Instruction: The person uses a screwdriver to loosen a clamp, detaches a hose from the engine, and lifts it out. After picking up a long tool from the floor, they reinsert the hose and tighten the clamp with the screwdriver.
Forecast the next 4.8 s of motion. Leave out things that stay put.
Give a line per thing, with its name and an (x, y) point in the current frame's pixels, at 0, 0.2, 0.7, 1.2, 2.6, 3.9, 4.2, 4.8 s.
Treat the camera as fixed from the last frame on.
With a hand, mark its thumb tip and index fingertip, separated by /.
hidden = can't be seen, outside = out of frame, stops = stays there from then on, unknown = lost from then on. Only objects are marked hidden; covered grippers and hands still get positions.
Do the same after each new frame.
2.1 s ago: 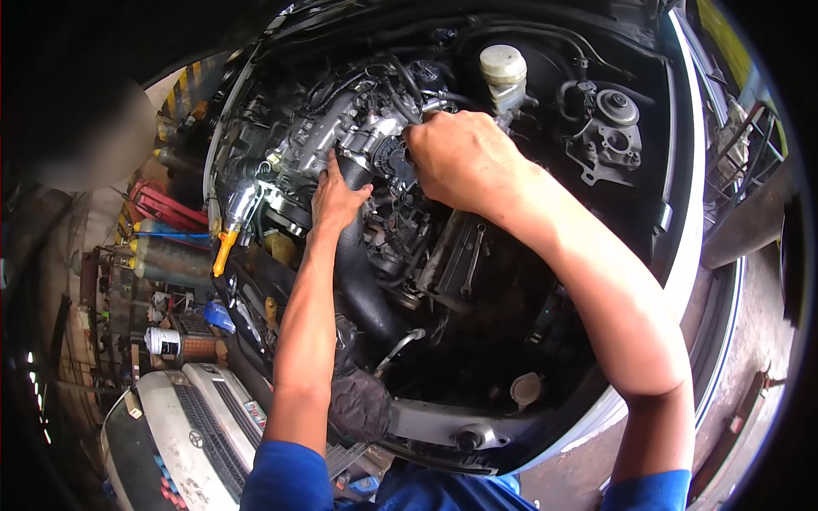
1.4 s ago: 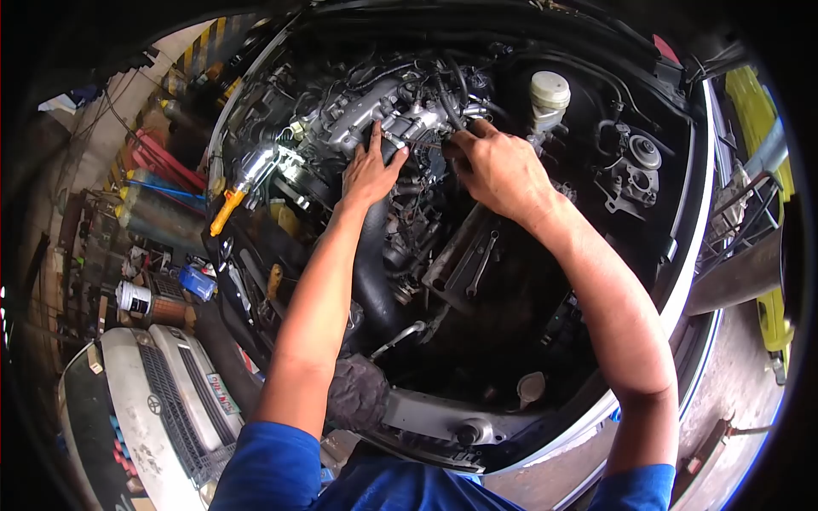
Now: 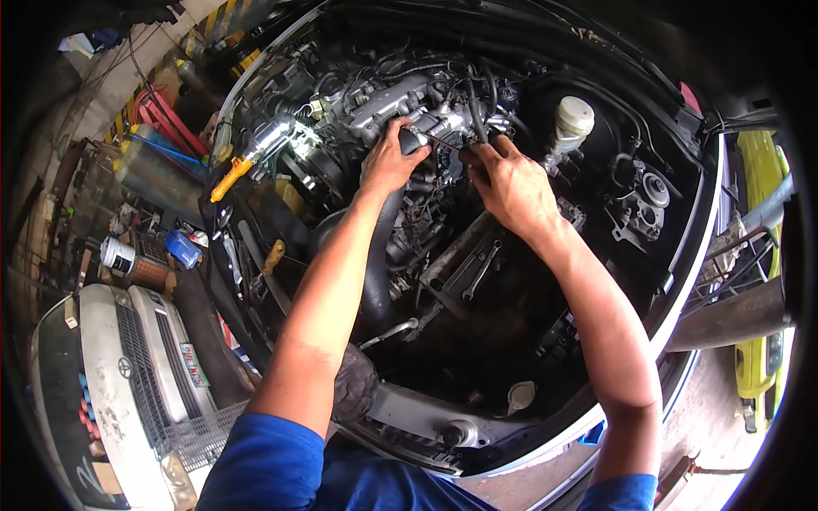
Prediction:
right hand: (478, 175)/(481, 159) (478, 174)/(480, 158) (477, 175)/(479, 157) (483, 156)/(477, 164) (476, 175)/(482, 160) (476, 162)/(481, 156) (475, 164)/(472, 173) (473, 165)/(478, 171)

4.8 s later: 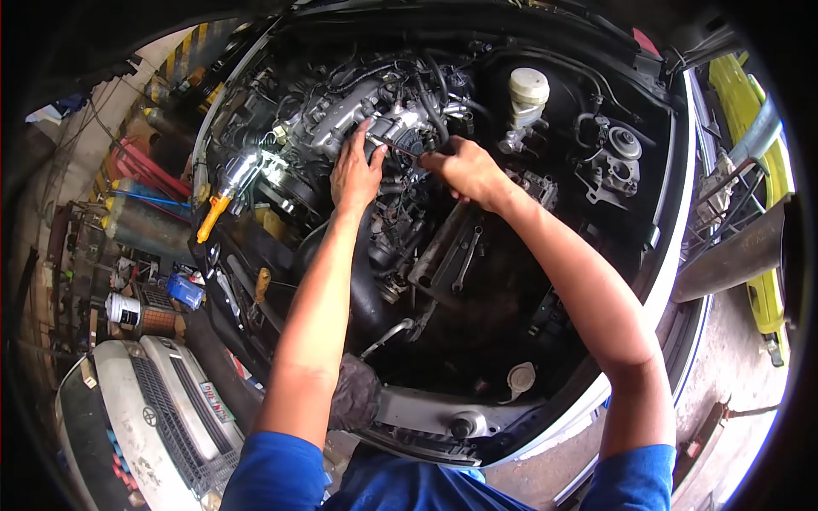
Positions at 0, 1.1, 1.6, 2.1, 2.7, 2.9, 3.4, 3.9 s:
left hand: (382, 145)/(368, 125) (379, 142)/(361, 130) stops
right hand: (428, 159)/(435, 163) (430, 169)/(435, 159) (423, 164)/(436, 159) (424, 159)/(433, 172) (429, 156)/(436, 167) (437, 166)/(433, 151) (444, 171)/(431, 153) (442, 171)/(430, 154)

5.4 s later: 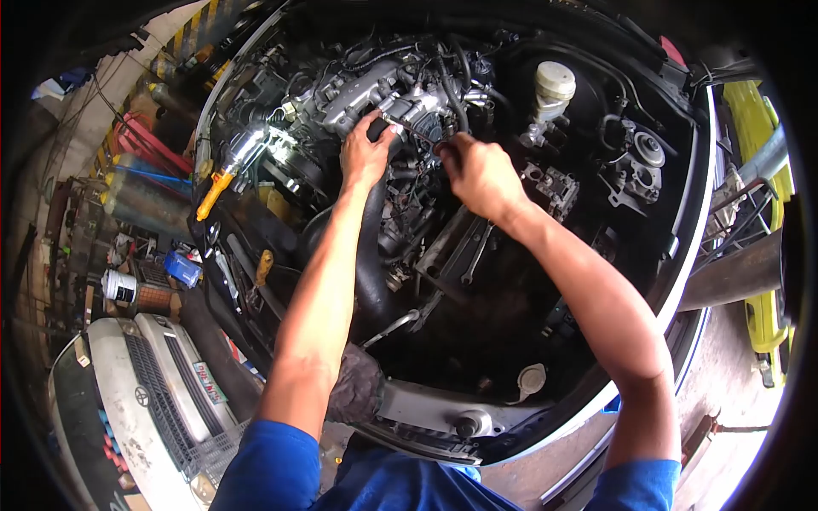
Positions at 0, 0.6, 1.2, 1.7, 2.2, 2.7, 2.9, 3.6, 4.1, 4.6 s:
short screwdriver with red-orange handle: (440, 148) (443, 137) (439, 140) (440, 139) (440, 141) (453, 130) (449, 139) (441, 142) (437, 149) (454, 122)
right hand: (447, 150)/(456, 153) (464, 157)/(455, 135) (464, 167)/(448, 136) (464, 165)/(450, 134) (451, 159)/(446, 142) (466, 139)/(461, 128) (467, 159)/(456, 133) (463, 169)/(449, 137) (450, 173)/(446, 148) (461, 135)/(461, 127)

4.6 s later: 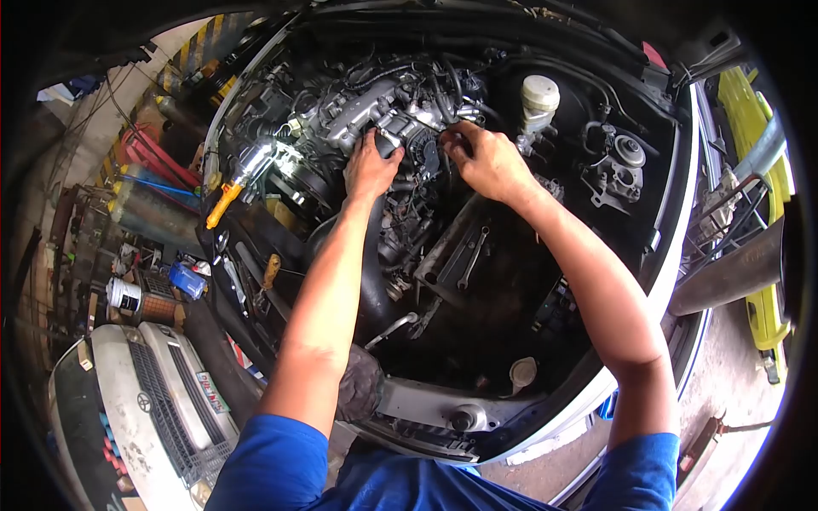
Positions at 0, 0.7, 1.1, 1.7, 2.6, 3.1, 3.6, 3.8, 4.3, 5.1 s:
short screwdriver with red-orange handle: (444, 135) (437, 153) (435, 153) (433, 152) (445, 158) (311, 313) (234, 280) (240, 294) stops
left hand: (402, 149)/(369, 128) (398, 140)/(370, 127) (395, 139)/(371, 128) (393, 139)/(371, 127) (396, 147)/(369, 130) (267, 420)/(254, 413) (311, 455)/(310, 456) (285, 453)/(290, 454) (228, 399)/(233, 400) (219, 349)/(217, 342)
right hand: (450, 146)/(451, 140) (454, 171)/(449, 152) (454, 171)/(447, 150) (452, 171)/(441, 145) (442, 163)/(442, 152) (300, 360)/(278, 331) (210, 306)/(206, 293) (204, 352)/(198, 342) (203, 363)/(208, 362) (284, 316)/(289, 311)

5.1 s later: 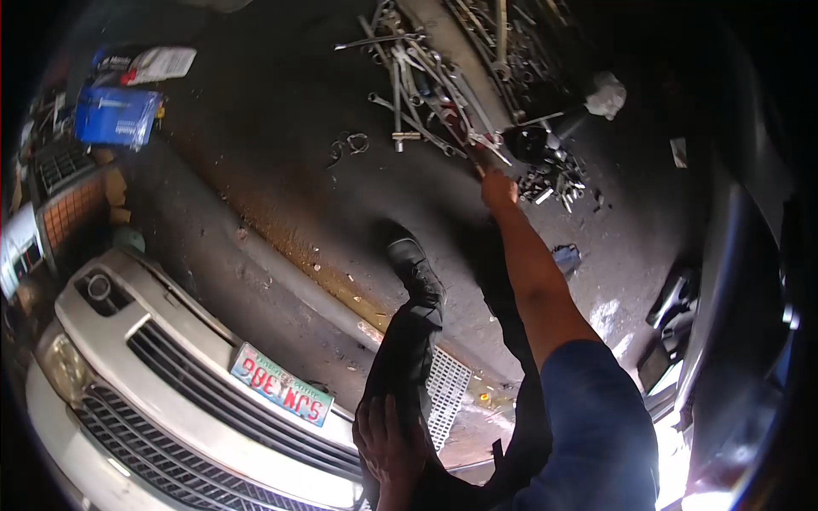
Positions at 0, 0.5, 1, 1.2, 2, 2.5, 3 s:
long flat screwdriver with amber handle: (470, 153) (601, 345) (627, 476) (646, 506) hidden hidden hidden
left hand: (416, 422)/(389, 398) (442, 458)/(434, 432) (612, 500)/(608, 485) outside unknown
right hand: (483, 188)/(491, 174) (589, 381)/(590, 369) (615, 482)/(609, 484) outside unknown

